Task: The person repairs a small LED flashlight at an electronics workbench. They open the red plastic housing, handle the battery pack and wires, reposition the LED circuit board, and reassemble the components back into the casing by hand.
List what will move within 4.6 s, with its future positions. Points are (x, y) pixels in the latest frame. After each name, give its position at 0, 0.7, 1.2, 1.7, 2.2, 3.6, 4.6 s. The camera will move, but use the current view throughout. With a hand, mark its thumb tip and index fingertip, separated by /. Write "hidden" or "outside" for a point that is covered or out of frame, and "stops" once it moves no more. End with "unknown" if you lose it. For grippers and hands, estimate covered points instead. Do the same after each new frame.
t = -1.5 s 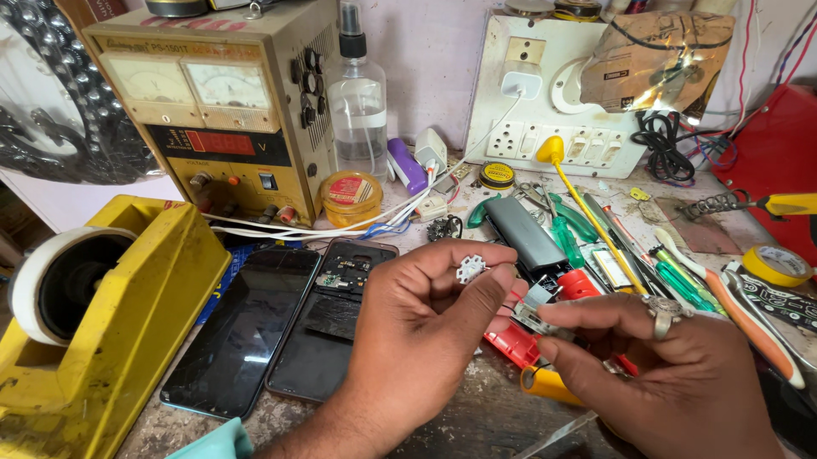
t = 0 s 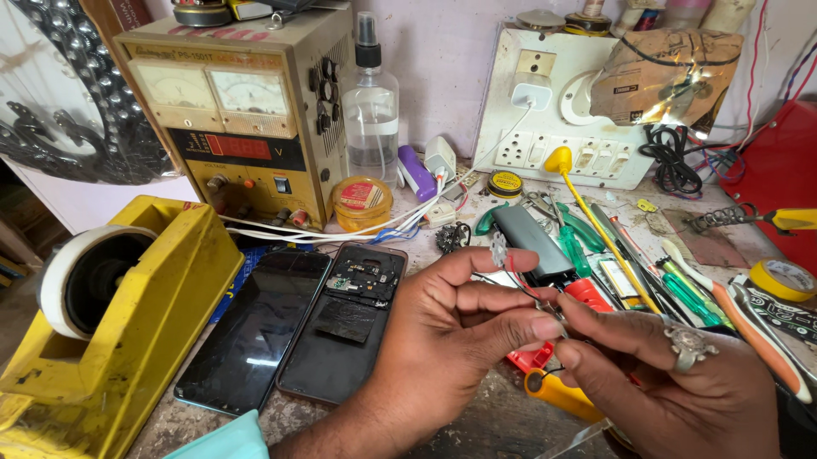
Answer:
LED circuit board with wired yellow battery: (549, 319) (558, 325) (551, 323) (550, 324) (549, 327) (539, 312) (581, 353)
left hand: (535, 322)/(534, 264) (533, 314)/(531, 267) (528, 309)/(525, 256) (529, 310)/(526, 255) (529, 311)/(525, 257) (515, 287)/(506, 229) (528, 328)/(536, 309)
right hand: (574, 362)/(572, 316) (557, 367)/(562, 296) (555, 375)/(564, 297) (555, 380)/(566, 295) (549, 390)/(558, 299) (524, 414)/(515, 358) (542, 370)/(531, 319)

